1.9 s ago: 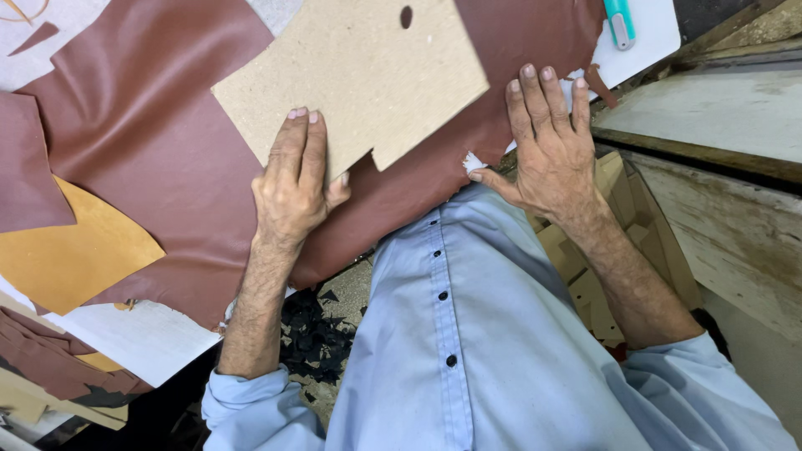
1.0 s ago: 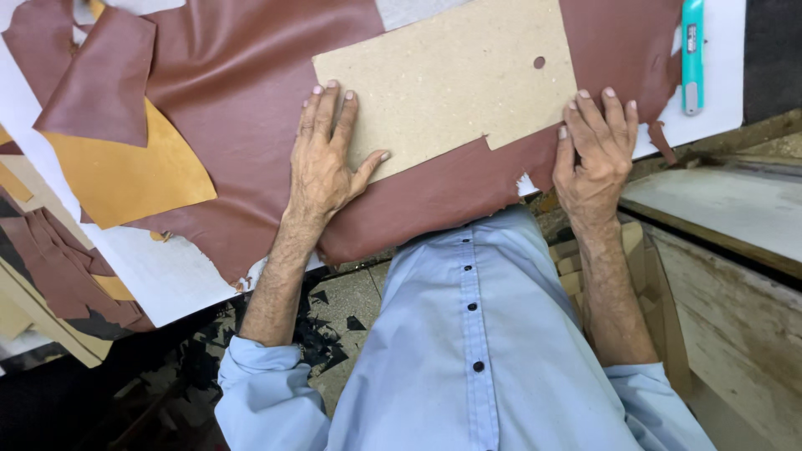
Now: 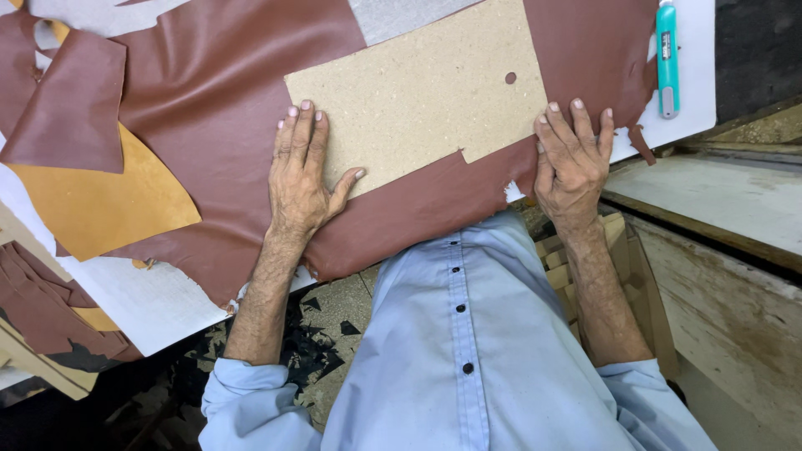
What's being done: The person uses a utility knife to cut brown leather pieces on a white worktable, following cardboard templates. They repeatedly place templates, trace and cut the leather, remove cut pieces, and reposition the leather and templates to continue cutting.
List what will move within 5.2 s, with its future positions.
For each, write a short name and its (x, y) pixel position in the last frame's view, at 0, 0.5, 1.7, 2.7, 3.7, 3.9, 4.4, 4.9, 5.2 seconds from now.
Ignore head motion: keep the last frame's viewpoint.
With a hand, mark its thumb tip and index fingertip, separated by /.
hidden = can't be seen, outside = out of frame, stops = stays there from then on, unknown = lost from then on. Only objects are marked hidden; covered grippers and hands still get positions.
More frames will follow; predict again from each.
teal utility knife: (667, 56) (664, 38) (575, 134) (552, 142) (526, 11) (521, 9) (561, 155) (520, 162) (544, 156)
left hand: (364, 170)/(321, 113) (359, 165)/(311, 106) (491, 138)/(476, 78) (474, 138)/(461, 85) (507, 142)/(501, 43) (506, 145)/(502, 46) (507, 144)/(504, 45) (479, 141)/(508, 38) (473, 145)/(507, 49)
right hand: (543, 140)/(537, 121) (658, 53)/(684, 19) (586, 140)/(577, 124) (532, 138)/(542, 112) (532, 26)/outside (539, 44)/(535, 6) (562, 174)/(565, 155) (518, 169)/(501, 158) (494, 176)/(483, 166)

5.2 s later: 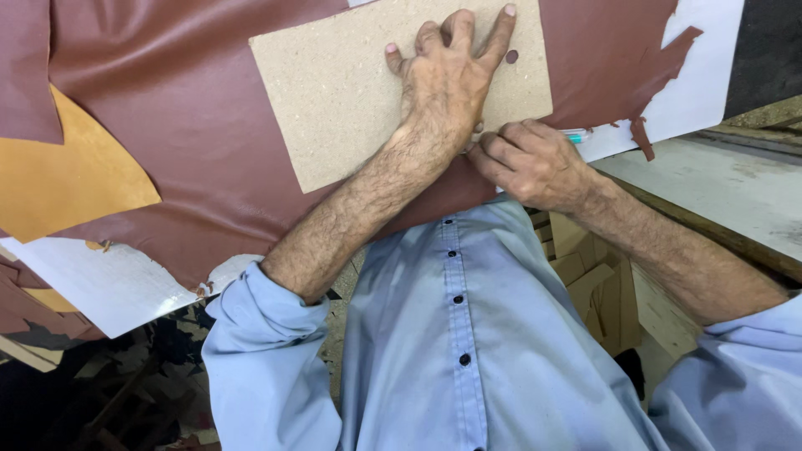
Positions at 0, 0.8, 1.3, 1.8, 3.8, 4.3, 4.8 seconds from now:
teal utility knife: (539, 140) (613, 113) outside (406, 10) (352, 201) (395, 151) (556, 92)
left hand: (464, 120)/(509, 14) (428, 121)/(392, 53) (439, 121)/(369, 47) (437, 135)/(369, 68) unknown
right hand: (484, 158)/(473, 147) (589, 104)/(600, 95) (335, 7)/outside (365, 26)/(343, 10) (370, 222)/(363, 197) (347, 176)/(334, 161) (489, 112)/(479, 99)

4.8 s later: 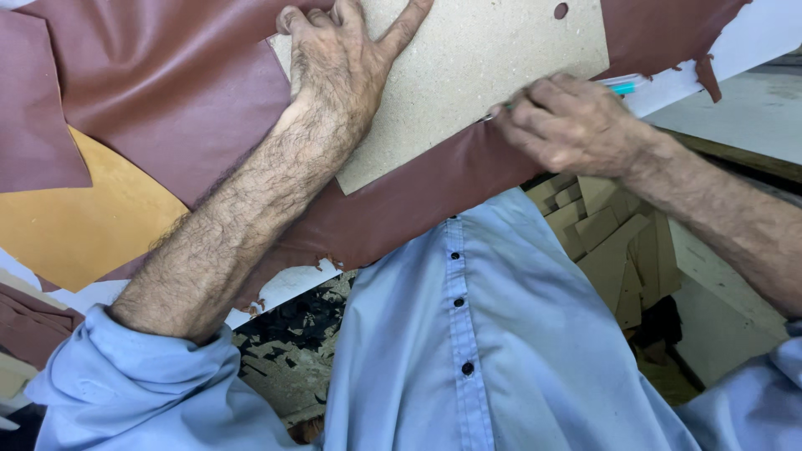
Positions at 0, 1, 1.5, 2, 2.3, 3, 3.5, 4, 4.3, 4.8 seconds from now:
wide notched cardboard template: (445, 63) (445, 63) (445, 63) (442, 10) (473, 13) hidden hidden hidden hidden outside
teal utility knife: (583, 95) (501, 159) (621, 132) (648, 87) (638, 99) hidden hidden outside stops
cut leather panels, brown with yellow backs: (73, 200) (73, 200) (73, 200) (73, 200) (73, 200) (54, 176) (357, 242) (425, 64) (428, 61) outside
right hand: (514, 119)/(504, 108) (518, 149)/(516, 128) (584, 57)/(634, 19) outside outside unknown

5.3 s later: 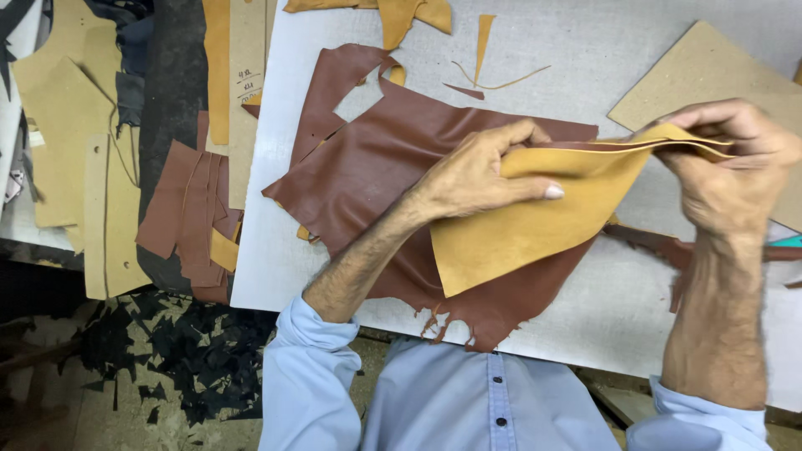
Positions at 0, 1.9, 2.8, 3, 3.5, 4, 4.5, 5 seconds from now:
wide notched cardboard template: (727, 100) (727, 100) (674, 145) (647, 154) (619, 298) outside outside hidden
large brown leather hide: (414, 194) (450, 209) (449, 194) (430, 187) (437, 196) (469, 180) (434, 162) (438, 201)
left hand: (559, 189)/(544, 164) outside (496, 281)/(460, 220) (444, 281)/(398, 233) (450, 306)/(430, 244) (420, 260)/(419, 204) (380, 243)/(387, 232) (388, 290)/(393, 291)
right hand: (645, 144)/(656, 132) (551, 259)/(562, 269) (718, 131)/(742, 124) (735, 138)/(754, 119) (668, 400)/(697, 390) outside outside (562, 377)/(598, 366)

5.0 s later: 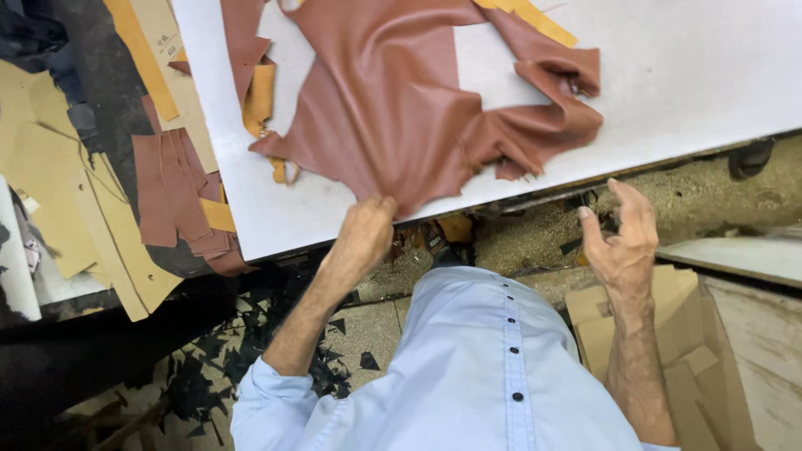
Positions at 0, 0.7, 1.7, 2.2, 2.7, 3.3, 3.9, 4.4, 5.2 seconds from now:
large brown leather hide: (395, 100) (402, 97) (414, 90) (394, 131) (399, 138) (381, 131) (388, 127) stops
long cardboard strip template with writing: (173, 56) (173, 56) (173, 56) (173, 56) (173, 56) (173, 56) (173, 56) (144, 63) (331, 31)
left hand: (384, 210)/(391, 211) (340, 168)/(321, 162) (336, 178)/(326, 185) (320, 224)/(298, 219) (436, 122)/(370, 83) (512, 96)/(456, 37) (361, 135)/(310, 100) (242, 132)/(214, 130) (327, 143)/(327, 129)
right hand: (586, 211)/(617, 179) (580, 131)/(584, 121) (660, 117)/(666, 97) (586, 142)/(596, 114) (661, 67)/(656, 62) (550, 112)/(563, 67) (498, 133)/(505, 99) (485, 132)/(501, 108) (486, 140)/(497, 112)

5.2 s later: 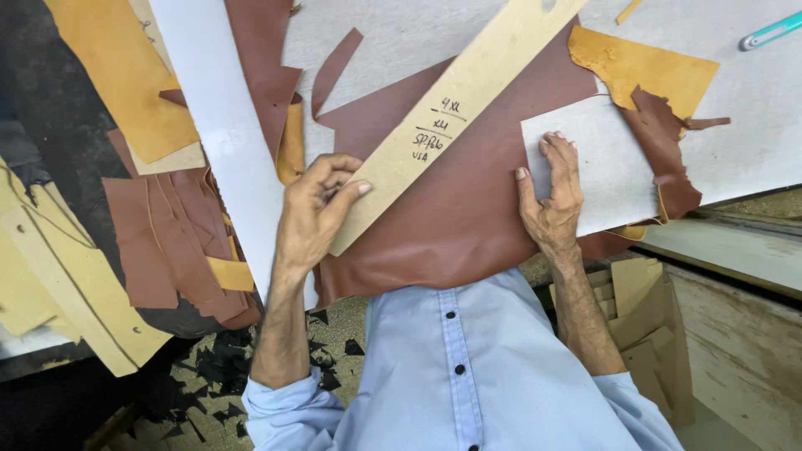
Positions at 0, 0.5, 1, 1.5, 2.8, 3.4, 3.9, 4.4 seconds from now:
long cardboard strip template with writing: (449, 119) (441, 114) (454, 107) (456, 101) (458, 100) (450, 99) outside outside
cardboard template with yellow leather piece: (119, 81) (119, 81) (119, 81) (119, 81) (119, 81) (119, 81) (133, 75) (33, 110)
left hand: (364, 186)/(360, 166) (356, 199)/(312, 178) (352, 199)/(323, 179) (349, 201)/(321, 183) (343, 196)/(321, 175) (335, 175)/(299, 157) (193, 98)/(120, 98) (38, 102)/outside
right hand: (525, 171)/(543, 145) (543, 93)/(548, 66) (568, 90)/(567, 64) (560, 88)/(561, 51) (575, 81)/(571, 46) (527, 93)/(538, 45) (595, 26)/(619, 7) (613, 22)/outside

